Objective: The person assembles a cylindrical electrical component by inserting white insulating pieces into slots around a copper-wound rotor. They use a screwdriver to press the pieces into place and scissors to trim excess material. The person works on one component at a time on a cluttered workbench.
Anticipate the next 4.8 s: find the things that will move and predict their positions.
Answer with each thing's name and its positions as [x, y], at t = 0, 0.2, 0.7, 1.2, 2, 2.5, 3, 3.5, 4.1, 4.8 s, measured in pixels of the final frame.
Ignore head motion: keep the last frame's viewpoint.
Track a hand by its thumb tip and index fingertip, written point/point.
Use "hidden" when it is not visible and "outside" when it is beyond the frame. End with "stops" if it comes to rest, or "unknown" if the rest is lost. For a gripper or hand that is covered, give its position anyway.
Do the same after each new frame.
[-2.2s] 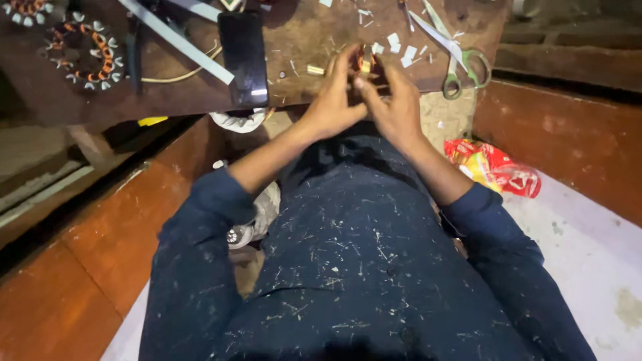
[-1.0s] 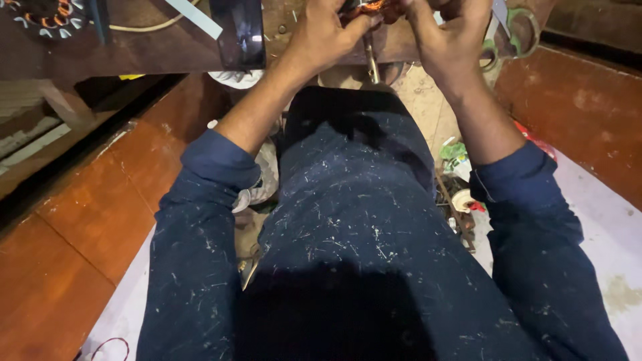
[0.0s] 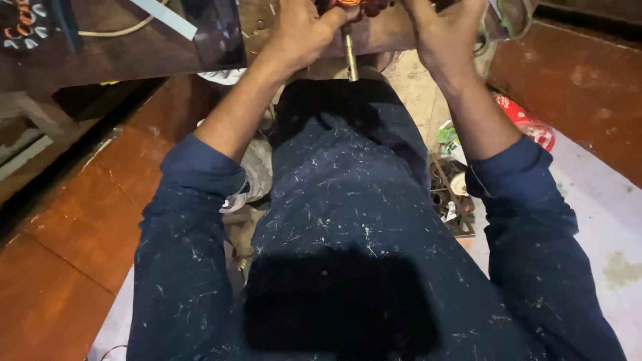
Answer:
copper-wound rotor with metal shaft: [351, 4] [350, 3] [290, 27] [317, 12] [324, 13] [313, 15] [314, 17] [318, 15] [330, 27] [324, 6]
small white insulating piece: hidden hidden outside outside [341, 15] [337, 6] [336, 8] [339, 18] [341, 28] hidden
left hand: [351, 12]/[348, 0] [348, 11]/outside [289, 44]/[285, 10] [316, 26]/outside [324, 23]/[327, 18] [331, 16]/[328, 12] [331, 20]/[328, 15] [333, 30]/[325, 20] [341, 41]/[324, 14] [327, 25]/outside
right hand: outside [387, 5]/outside outside outside [355, 16]/[351, 16] [352, 17]/[339, 12] [348, 14]/[335, 12] [349, 15]/[332, 6] [346, 32]/[348, 1] unknown

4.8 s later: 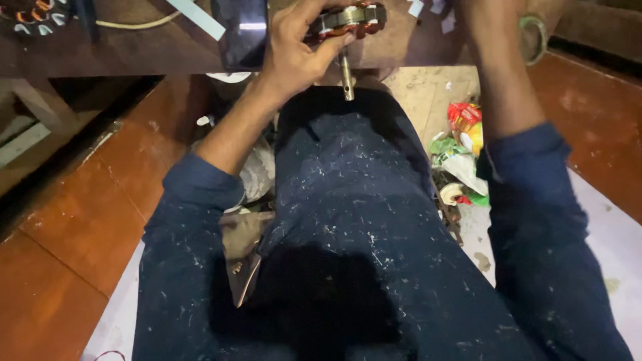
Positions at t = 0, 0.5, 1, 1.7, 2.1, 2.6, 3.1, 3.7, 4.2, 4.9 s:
yellow-handled screwdriver: hidden hidden hidden [429, 29] [468, 1] [425, 17] [407, 61] [416, 47] hidden hidden
small white insulating piece: [415, 8] [415, 8] [415, 8] [415, 8] [415, 8] [415, 8] [415, 8] [415, 8] [415, 8] [367, 37]
left hand: [348, 37]/[347, 4] [349, 27]/[351, 4] [348, 26]/[349, 13] [353, 17]/outside [345, 43]/[338, 12] [352, 42]/[355, 12] [355, 33]/[351, 16] [350, 29]/[347, 11] [344, 36]/[353, 4] [349, 39]/[359, 11]

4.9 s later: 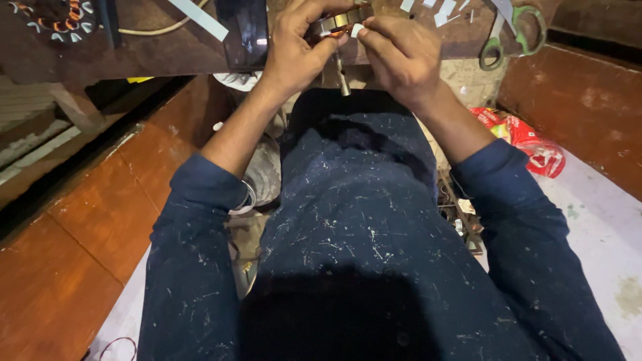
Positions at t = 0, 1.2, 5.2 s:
left hand: [340, 34]/[346, 6] [352, 41]/[347, 8] [333, 32]/[331, 1]
right hand: [368, 41]/[362, 31] [367, 32]/[361, 24] [440, 12]/outside

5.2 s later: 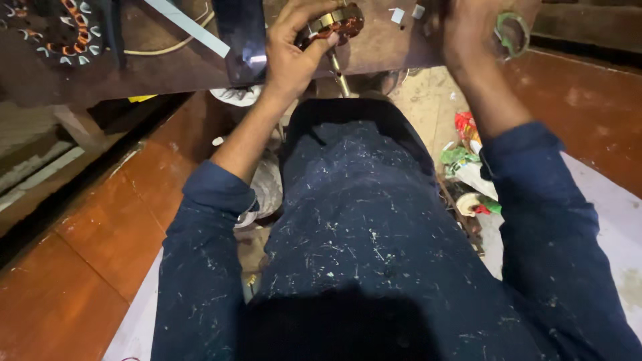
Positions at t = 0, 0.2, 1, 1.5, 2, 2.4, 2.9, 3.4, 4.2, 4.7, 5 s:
copper-wound rotor with metal shaft: [331, 23] [331, 25] [326, 30] [329, 28] [339, 52] [340, 46] [344, 40] [338, 30] [463, 126] [446, 144] [426, 131]
yellow-handled screwdriver: hidden hidden hidden hidden hidden hidden hidden hidden [585, 218] [572, 233] [547, 191]
small white insulating piece: [397, 15] [392, 17] [346, 32] hidden hidden hidden hidden hidden hidden hidden hidden
left hand: [332, 35]/[329, 6] [334, 37]/[334, 8] [337, 41]/[332, 20] [340, 36]/[332, 21] [348, 65]/[337, 37] [341, 58]/[331, 29] [349, 51]/[338, 28] [350, 47]/outside [452, 167]/[479, 165] [445, 172]/[472, 173] [435, 158]/[441, 139]
right hand: [432, 16]/[429, 1] [407, 31]/[407, 11] [361, 37]/[356, 34] [361, 39]/[349, 33] [357, 59]/[359, 29] [364, 51]/[362, 19] [360, 50]/[361, 22] unknown

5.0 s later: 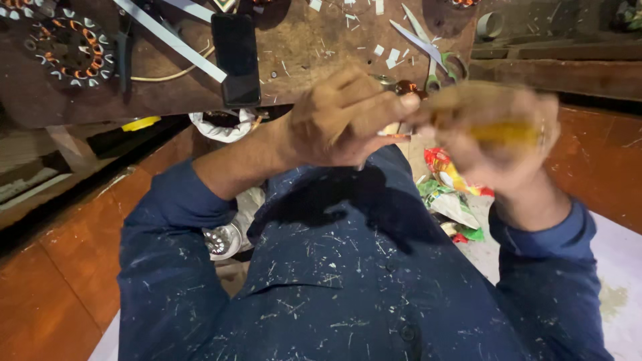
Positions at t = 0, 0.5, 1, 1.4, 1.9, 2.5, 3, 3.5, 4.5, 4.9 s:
copper-wound rotor with metal shaft: [395, 100] [337, 58] [330, 60] [329, 56] [330, 56] [329, 49] [329, 59] [321, 56] [337, 66] [336, 67]
yellow-handled screwdriver: [487, 130] [398, 37] [360, 40] [380, 52] [367, 70] hidden hidden hidden hidden hidden
small white insulating piece: [379, 49] [379, 49] [379, 49] [379, 49] [379, 49] hidden hidden [337, 59] [343, 75] hidden
left hand: [406, 134]/[404, 91] [346, 68]/[328, 20] [331, 66]/[334, 42] [334, 64]/[333, 41] [327, 64]/[333, 41] [325, 62]/[328, 35] [330, 63]/[334, 39] [329, 67]/[324, 57] [339, 78]/[337, 53] [340, 79]/[331, 57]
right hand: [434, 119]/[446, 115] [379, 45]/[390, 38] [348, 51]/[370, 33] [361, 57]/[388, 41] [354, 71]/[386, 59] [381, 70]/[389, 49] [366, 73]/[362, 59] [352, 64]/[344, 58] [351, 77]/[351, 48] [345, 77]/[350, 56]

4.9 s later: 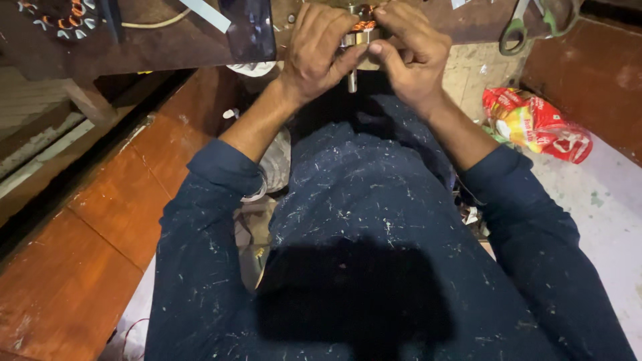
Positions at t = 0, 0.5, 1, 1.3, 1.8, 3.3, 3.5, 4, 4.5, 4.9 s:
copper-wound rotor with metal shaft: [361, 32] [361, 16] [358, 59] [375, 12] outside outside outside outside outside outside
left hand: [366, 48]/[354, 19] [352, 34]/outside [373, 81]/[367, 4] [366, 32]/outside [361, 11]/outside [363, 4]/outside [365, 6]/outside [367, 4]/outside [372, 1]/outside [375, 4]/outside
right hand: [372, 44]/[382, 14] [381, 27]/outside outside outside outside outside [421, 0]/outside outside/[376, 18] outside/[378, 14] outside/[391, 27]

